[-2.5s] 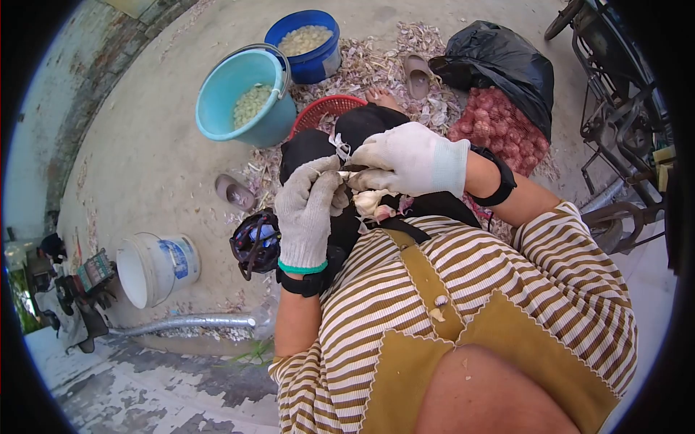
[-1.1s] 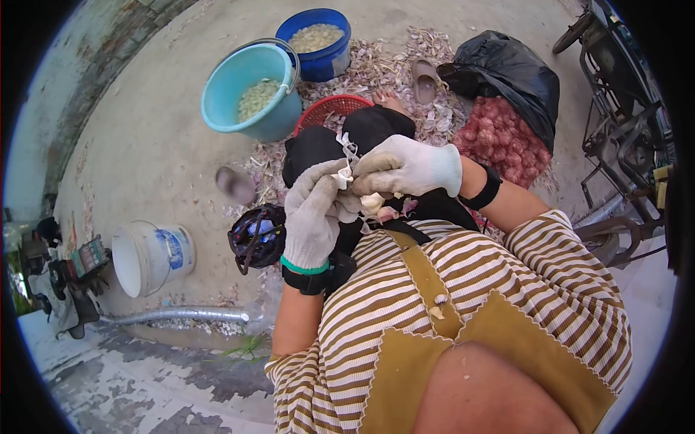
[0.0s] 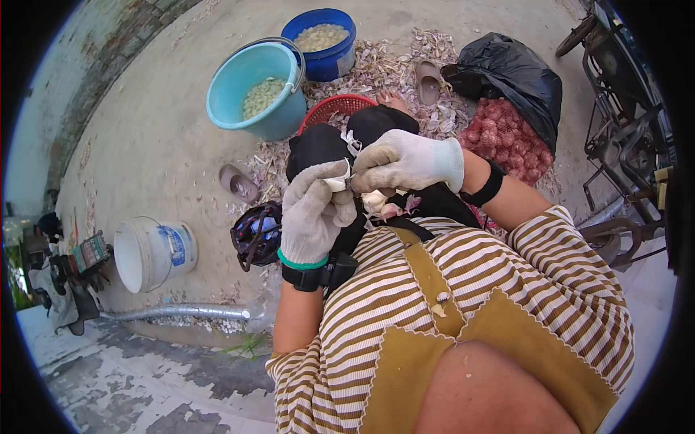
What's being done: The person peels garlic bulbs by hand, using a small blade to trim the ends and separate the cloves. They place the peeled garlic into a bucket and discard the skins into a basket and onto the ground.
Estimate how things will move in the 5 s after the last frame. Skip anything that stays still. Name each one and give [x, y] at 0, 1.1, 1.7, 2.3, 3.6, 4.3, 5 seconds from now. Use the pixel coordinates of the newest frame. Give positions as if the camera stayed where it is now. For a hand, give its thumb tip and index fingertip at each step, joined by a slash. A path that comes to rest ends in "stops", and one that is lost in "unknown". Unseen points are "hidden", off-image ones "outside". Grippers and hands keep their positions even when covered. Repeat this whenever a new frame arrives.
small metal blade: [352, 177] [344, 175] [391, 141] [428, 142] [434, 148] [420, 147] [402, 145]
white garlic clove: [336, 184] [332, 175] [249, 114] hidden hidden hidden hidden
pink-skinned garlic clove: [391, 210] [391, 210] [391, 210] [391, 210] [398, 211] [386, 179] [368, 137]
white piece of garlic skin: hidden hidden [380, 137] [418, 142] [425, 145] hidden hidden
left hand: [321, 183]/[340, 167] [336, 178]/[341, 161] [239, 112]/[252, 106] [335, 170]/[333, 149] [393, 216]/[402, 189] [394, 217]/[394, 205] [377, 145]/[369, 124]
right hand: [360, 187]/[357, 184] [357, 187]/[349, 178] [391, 143]/[390, 153] [430, 148]/[438, 147] [432, 150]/[431, 159] [462, 137]/[457, 150] [407, 149]/[397, 156]

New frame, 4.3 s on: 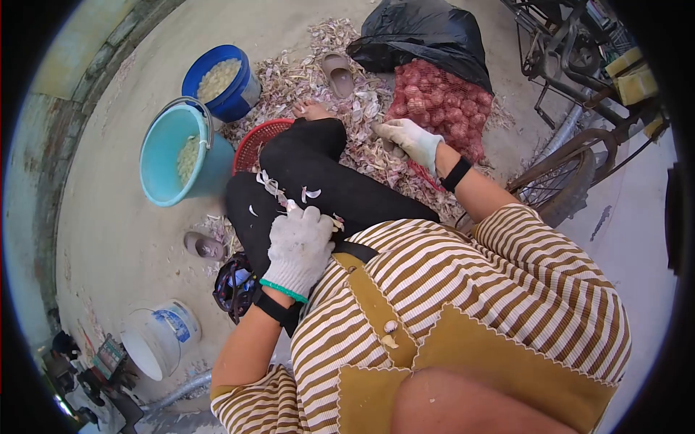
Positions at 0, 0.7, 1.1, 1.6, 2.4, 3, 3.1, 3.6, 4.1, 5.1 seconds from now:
small metal blade: [322, 166] [298, 178] [294, 188] [294, 200] [305, 218] [301, 235] [300, 233] [302, 193] [282, 190] [306, 145]
pink-skinned garlic clove: [298, 217] [257, 191] [274, 201] [279, 212] [294, 238] [283, 247] [278, 244] [231, 254] [230, 271] hidden
left hand: [330, 242]/[324, 232] [267, 196]/[255, 176] [284, 207]/[271, 188] [284, 219]/[271, 200] [300, 244]/[290, 223] [273, 252]/[279, 225] [264, 245]/[270, 217] [207, 254]/[232, 218] [220, 275]/[221, 230] outside/[382, 425]
right hand: [374, 127]/[376, 140] [302, 181]/[301, 189] [304, 200]/[299, 177] [306, 207]/[311, 191] [319, 221]/[314, 208] [312, 241]/[317, 244] [311, 243]/[317, 248] [313, 205]/[297, 201] [301, 207]/[274, 182] [315, 149]/[303, 155]

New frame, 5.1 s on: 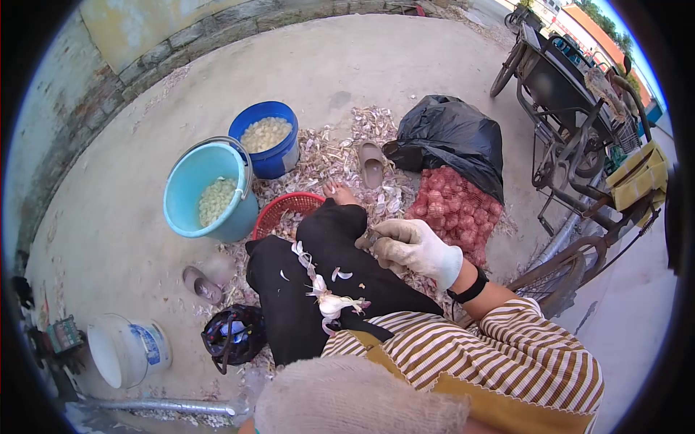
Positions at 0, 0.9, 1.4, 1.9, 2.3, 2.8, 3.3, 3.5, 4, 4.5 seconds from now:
small metal blade: [367, 239] [345, 247] [335, 237] [348, 197] [340, 241] [344, 240] [348, 239] [341, 245] [333, 252] [353, 216]
pink-skinned garlic clove: hidden [285, 260] [313, 235] [336, 229] [328, 234] [332, 236] [315, 243] [313, 243] [321, 250] [318, 259]
left hand: outside/[452, 432] [297, 259]/[276, 229] [317, 234]/[312, 218] [332, 223]/[341, 217] [323, 227]/[328, 225] [329, 238]/[336, 235] [306, 236]/[323, 231] [303, 238]/[315, 226] [309, 244]/[320, 231] [303, 249]/[325, 239]
right hand: [376, 244]/[361, 245] [351, 254]/[341, 254] [335, 248]/[331, 253] [355, 202]/[344, 208] [354, 252]/[352, 239] [356, 260]/[357, 252] [355, 253]/[357, 236] [350, 260]/[351, 243] [345, 266]/[349, 255] [357, 225]/[365, 219]

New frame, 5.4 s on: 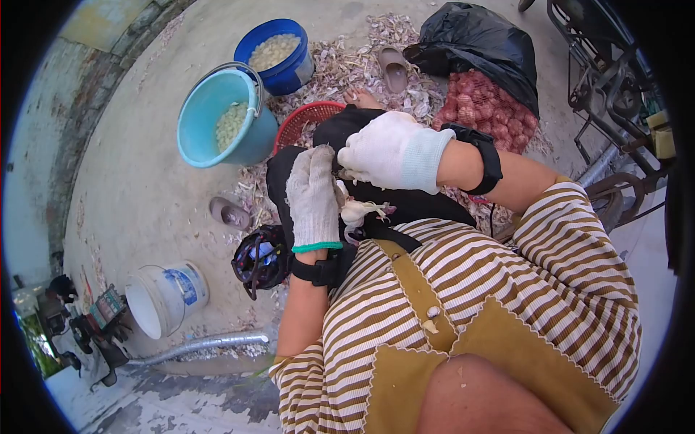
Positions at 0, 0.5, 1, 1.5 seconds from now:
small metal blade: [340, 173] [347, 150] [346, 159] [340, 158]
left hand: [322, 149]/[328, 156] [303, 158]/[334, 167] [328, 164]/[339, 167] [314, 174]/[319, 163]

